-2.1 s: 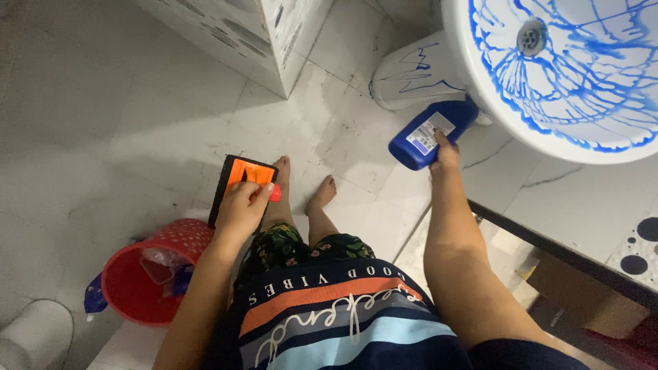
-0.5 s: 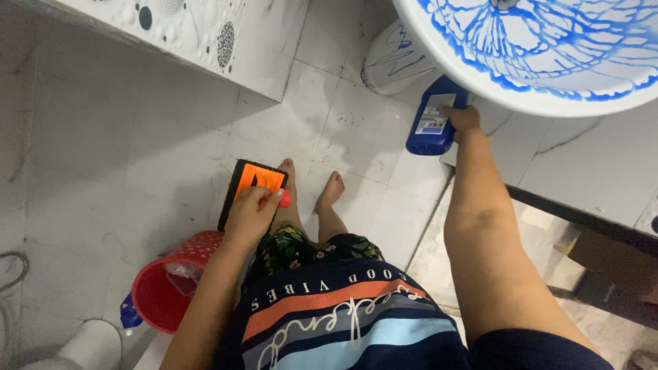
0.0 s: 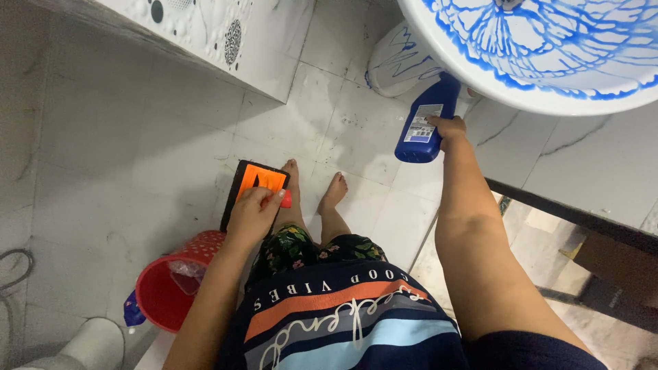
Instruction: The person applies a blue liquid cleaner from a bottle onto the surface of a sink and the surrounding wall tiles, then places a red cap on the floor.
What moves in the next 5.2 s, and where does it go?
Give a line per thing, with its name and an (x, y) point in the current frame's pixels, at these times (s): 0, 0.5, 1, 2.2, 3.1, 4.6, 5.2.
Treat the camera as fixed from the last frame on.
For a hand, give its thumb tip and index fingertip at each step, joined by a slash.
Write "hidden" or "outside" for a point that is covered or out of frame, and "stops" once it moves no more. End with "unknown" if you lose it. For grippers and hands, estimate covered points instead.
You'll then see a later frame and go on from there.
blue cleaner bottle: (427, 119) (428, 123) (426, 119) (410, 54) (423, 138) outside outside
orange and black scrubber: (255, 195) (253, 195) (255, 197) (250, 198) (252, 188) (254, 163) (347, 110)
red bottle cap: (285, 199) (283, 198) (286, 200) (285, 197) (291, 188) (288, 161) (381, 109)
left hand: (282, 193)/(272, 203) (280, 192)/(270, 202) (283, 193)/(272, 202) (281, 193)/(273, 198) (287, 183)/(279, 191) (283, 156)/(275, 164) (379, 100)/(362, 114)
right hand: (429, 118)/(440, 119) (428, 123)/(434, 122) (429, 119)/(438, 120) (416, 52)/(421, 47) (428, 144)/(435, 135) outside outside

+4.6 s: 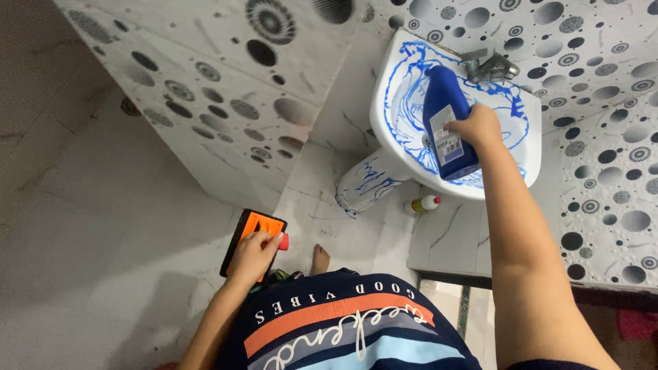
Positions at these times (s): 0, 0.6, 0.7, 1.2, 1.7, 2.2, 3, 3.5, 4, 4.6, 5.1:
blue cleaner bottle: (448, 123) (475, 126) (481, 134) (537, 153) (563, 210) (557, 257) (574, 211) (567, 181) (559, 165) (608, 173) (605, 182)
orange and black scrubber: (254, 245) (323, 202) (326, 202) (323, 213) (325, 219) (356, 248) (405, 232) (423, 232) (433, 225) (449, 201) (423, 150)
red bottle cap: (283, 242) (352, 199) (355, 198) (352, 207) (355, 217) (383, 251) (434, 235) (458, 244) (470, 236) (492, 210) (461, 148)
left hand: (280, 237)/(270, 246) (351, 192)/(339, 203) (354, 191)/(341, 201) (354, 199)/(340, 210) (357, 210)/(342, 219) (385, 245)/(370, 251) (438, 227)/(424, 239) (464, 237)/(445, 244) (474, 229)/(457, 235) (498, 205)/(477, 210) (466, 144)/(445, 140)
right hand: (446, 128)/(464, 121) (476, 131)/(490, 124) (482, 139)/(497, 132) (534, 157)/(552, 154) (563, 215)/(584, 213) (558, 266)/(580, 263) (578, 218)/(597, 211) (571, 189)/(587, 182) (560, 173)/(578, 163) (597, 191)/(608, 186) (591, 199)/(605, 196)

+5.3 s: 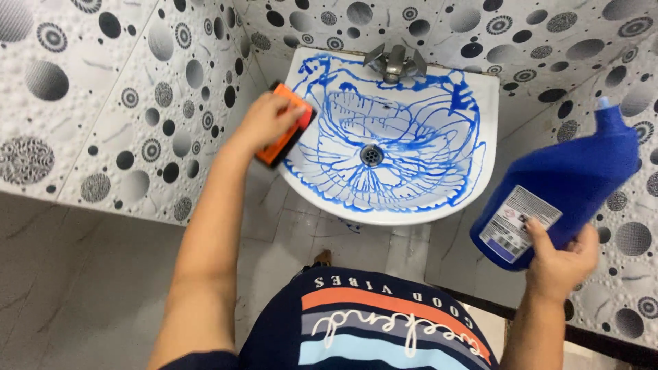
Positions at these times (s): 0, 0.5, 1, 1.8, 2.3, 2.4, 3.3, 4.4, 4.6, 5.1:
blue cleaner bottle: (554, 192) (576, 261) (557, 229) (452, 173) (363, 201) (353, 215) (236, 280) (173, 313) (155, 313) (132, 293)
orange and black scrubber: (281, 124) (326, 77) (304, 70) (304, 70) (304, 70) (304, 70) (304, 70) hidden hidden hidden
red bottle cap: (304, 115) (351, 62) (346, 43) (293, 204) (161, 296) (109, 308) outside outside outside outside
left hand: (301, 111)/(290, 112) (354, 55)/(345, 57) (346, 40)/(335, 42) (290, 207)/(288, 200) (172, 304)/(155, 291) (122, 317)/(99, 307) outside outside outside outside
right hand: (529, 222)/(555, 220) (556, 278)/(589, 281) (528, 256)/(557, 257) (451, 202)/(471, 186) (372, 227)/(387, 203) (361, 243)/(376, 221) (244, 297)/(255, 275) (172, 324)/(183, 314) (154, 319)/(164, 310) (125, 305)/(143, 295)

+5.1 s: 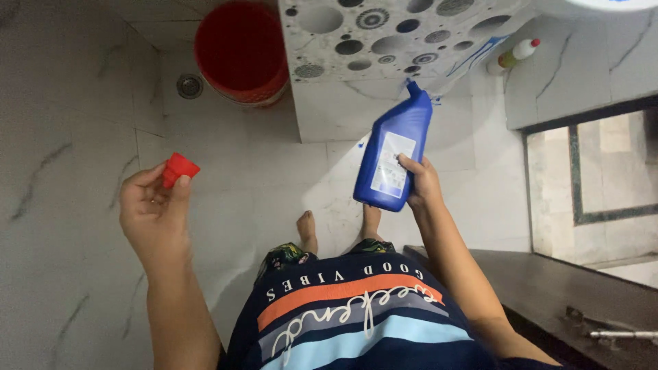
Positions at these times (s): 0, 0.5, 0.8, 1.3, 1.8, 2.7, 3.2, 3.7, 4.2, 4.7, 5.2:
blue cleaner bottle: (395, 150) (319, 155) (323, 156) (391, 154) (382, 161) (340, 166) (363, 155) (375, 142) (366, 147) (397, 145) (375, 138)
red bottle cap: (180, 170) (136, 195) (128, 200) (151, 192) (169, 185) (179, 191) (191, 172) (230, 154) (277, 177) (323, 187) (322, 195)
left hand: (188, 176)/(165, 169) (144, 201)/(119, 198) (136, 204)/(113, 203) (156, 199)/(133, 193) (174, 192)/(150, 186) (187, 199)/(163, 193) (196, 178)/(175, 172) (234, 162)/(219, 151) (280, 184)/(269, 172) (326, 192)/(319, 182) (325, 203)/(319, 192)
right hand: (402, 159)/(400, 152) (327, 155)/(326, 154) (330, 159)/(332, 156) (395, 156)/(394, 152) (385, 167)/(388, 161) (345, 164)/(343, 162) (367, 154)/(364, 154) (377, 137)/(375, 137) (369, 143)/(366, 146) (401, 143)/(399, 144) (380, 134)/(377, 136)

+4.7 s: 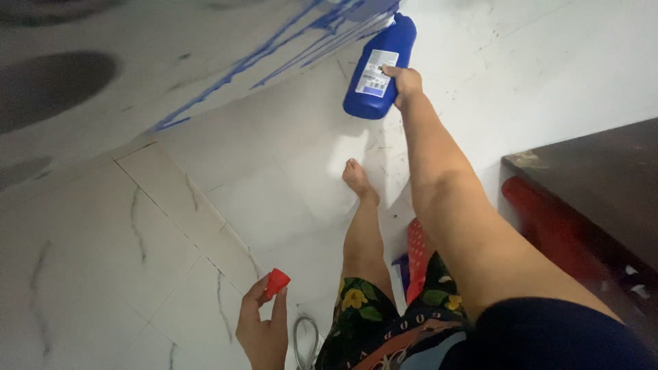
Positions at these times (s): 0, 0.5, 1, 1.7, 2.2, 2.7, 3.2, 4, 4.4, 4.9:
blue cleaner bottle: (379, 70) (341, 79) (362, 44) (379, 165) (532, 253) outside hidden hidden hidden hidden
red bottle cap: (276, 283) (291, 265) (284, 261) (272, 368) outside hidden hidden hidden hidden hidden
left hand: (283, 290)/(267, 278) (300, 275)/(285, 263) (292, 271)/(276, 258) outside/(257, 366) outside unknown
right hand: (384, 66)/(382, 65) (344, 71)/(343, 71) (367, 42)/(369, 40) (386, 168)/(381, 153) (539, 284)/(551, 238) outside unknown

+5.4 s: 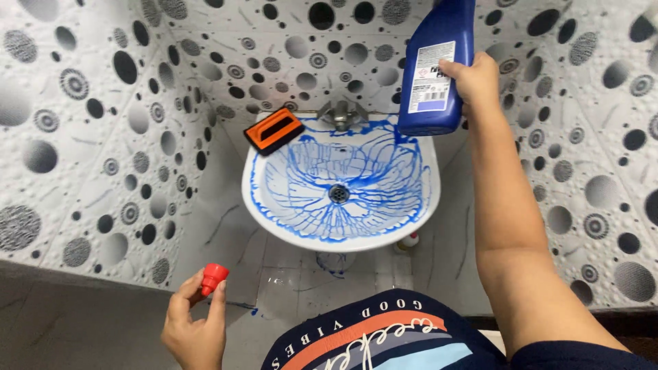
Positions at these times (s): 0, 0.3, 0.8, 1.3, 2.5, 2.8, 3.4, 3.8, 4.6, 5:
blue cleaner bottle: (437, 64) (367, 71) (390, 65) (467, 53) (504, 83) (454, 104) (397, 75) (322, 52) (290, 26) (418, 8)
red bottle cap: (213, 277) (177, 278) (157, 274) (201, 240) (257, 221) (240, 230) (209, 262) (189, 290) (180, 304) (212, 253)
left hand: (223, 284)/(203, 277) (189, 283)/(166, 279) (165, 280)/(145, 275) (203, 248)/(184, 238) (260, 230)/(246, 219) (245, 239)/(230, 229) (216, 268)/(196, 265) (198, 295)/(178, 295) (190, 307)/(170, 311) (218, 260)/(198, 254)
right hand: (444, 63)/(452, 58) (371, 71)/(380, 63) (394, 74)/(412, 60) (483, 86)/(497, 82) (510, 97)/(523, 96) (465, 108)/(463, 104) (411, 82)/(408, 74) (337, 57)/(328, 53) (317, 33)/(314, 12) (447, 27)/(458, 21)

